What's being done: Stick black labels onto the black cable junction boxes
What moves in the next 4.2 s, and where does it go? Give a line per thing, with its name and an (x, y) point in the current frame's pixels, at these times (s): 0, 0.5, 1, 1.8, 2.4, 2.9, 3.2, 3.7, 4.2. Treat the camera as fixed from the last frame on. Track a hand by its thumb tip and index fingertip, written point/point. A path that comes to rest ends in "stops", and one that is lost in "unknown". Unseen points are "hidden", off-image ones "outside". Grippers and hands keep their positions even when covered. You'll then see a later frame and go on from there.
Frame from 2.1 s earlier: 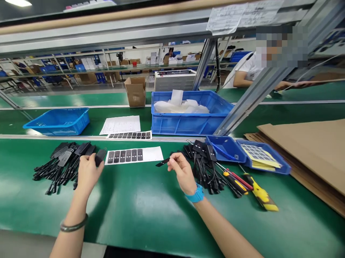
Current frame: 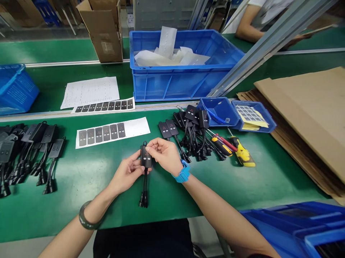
black cable junction box: (146, 157) (145, 157) (139, 152) (176, 130) stops
black cable junction box: (57, 148) (57, 148) (57, 148) (57, 148) (37, 142) (95, 150) (136, 155) (140, 157) (141, 158)
black label: (146, 157) (145, 157) (139, 152) (176, 130) stops
black label: (121, 130) (121, 130) (121, 130) (121, 130) (135, 131) (142, 148) (141, 151) (144, 157) (143, 158)
left hand: (149, 166)/(147, 147) (148, 166)/(147, 149) (140, 156)/(138, 149) (104, 148)/(108, 139) (75, 146)/(69, 140) unknown
right hand: (146, 148)/(148, 149) (145, 147)/(149, 139) (137, 161)/(135, 141) (144, 129)/(140, 121) (145, 127)/(144, 128) (151, 139)/(152, 141) (147, 142)/(150, 145) (145, 146)/(149, 150) (143, 149)/(147, 151)

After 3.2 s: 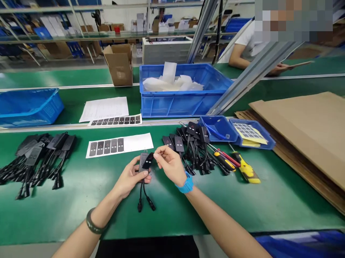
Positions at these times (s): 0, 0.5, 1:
black label: (148, 161) (150, 166) (149, 168)
right hand: (153, 153)/(156, 156) (152, 156)/(155, 160) (150, 159)/(153, 161)

